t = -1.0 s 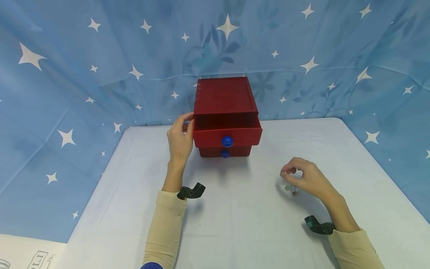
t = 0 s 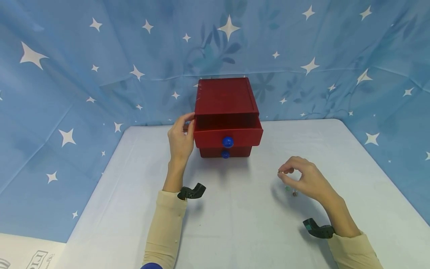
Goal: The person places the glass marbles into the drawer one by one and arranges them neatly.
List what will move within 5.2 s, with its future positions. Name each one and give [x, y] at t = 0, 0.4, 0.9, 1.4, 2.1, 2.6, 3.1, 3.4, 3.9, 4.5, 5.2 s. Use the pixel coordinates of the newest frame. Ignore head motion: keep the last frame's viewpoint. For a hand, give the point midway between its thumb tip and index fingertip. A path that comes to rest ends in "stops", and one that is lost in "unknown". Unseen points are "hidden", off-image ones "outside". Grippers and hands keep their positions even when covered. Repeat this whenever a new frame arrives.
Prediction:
amber glass marble: [280, 173] [279, 172] [275, 170] [270, 165] [265, 161] [261, 157] [259, 153] [258, 150] [257, 147] [257, 143] [259, 133]
right hand: [284, 176] [282, 175] [279, 173] [274, 169] [268, 164] [265, 160] [262, 156] [262, 154] [261, 150] [260, 146] [263, 134]

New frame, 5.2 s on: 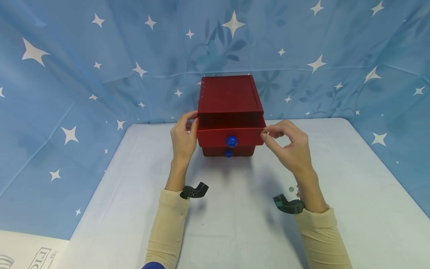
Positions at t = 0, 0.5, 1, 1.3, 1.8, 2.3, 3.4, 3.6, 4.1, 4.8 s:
amber glass marble: [264, 132] [266, 125] [263, 122] [262, 121] [263, 121] hidden hidden hidden hidden hidden
right hand: [268, 133] [270, 125] [268, 122] [267, 121] [268, 121] [269, 121] [274, 120] stops

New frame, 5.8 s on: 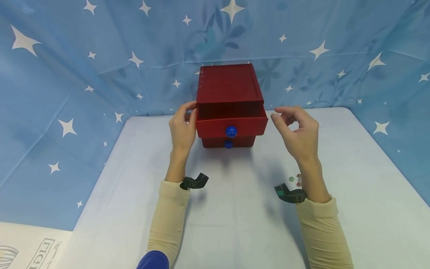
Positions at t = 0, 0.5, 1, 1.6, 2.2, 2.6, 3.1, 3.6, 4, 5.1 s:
right hand: [280, 112] [281, 113] [283, 115] [282, 117] [282, 123] [282, 128] [283, 134] [285, 138] [285, 142] [289, 152]

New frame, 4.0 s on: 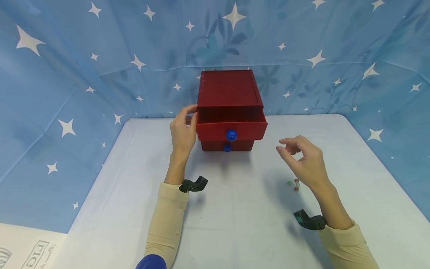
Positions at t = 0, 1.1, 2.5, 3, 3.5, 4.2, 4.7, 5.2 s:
right hand: [284, 146] [288, 155] [292, 167] [294, 170] [292, 180] [291, 186] stops

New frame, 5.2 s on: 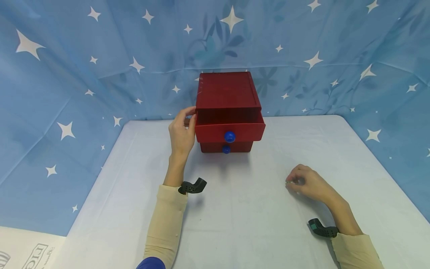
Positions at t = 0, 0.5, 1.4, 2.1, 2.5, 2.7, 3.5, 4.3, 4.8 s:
green glass marble: [288, 183] [288, 180] [288, 177] [288, 175] [288, 174] [288, 173] [287, 170] [285, 166] [281, 163]
right hand: [292, 185] [292, 183] [291, 179] [290, 178] [291, 176] [291, 176] [291, 173] [289, 169] [285, 166]

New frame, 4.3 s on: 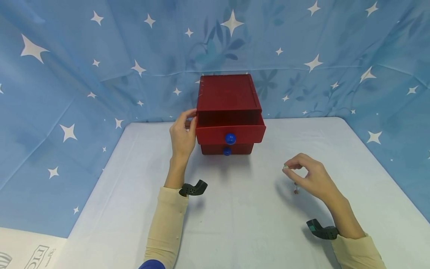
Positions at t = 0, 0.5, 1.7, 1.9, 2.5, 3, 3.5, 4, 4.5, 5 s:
green glass marble: [286, 168] [282, 164] [279, 162] [277, 160] [274, 155] [273, 153] [269, 149] [268, 144] [265, 141] [263, 135]
right hand: [289, 171] [285, 168] [282, 165] [281, 164] [277, 158] [276, 155] [274, 152] [272, 147] [269, 143] [266, 137]

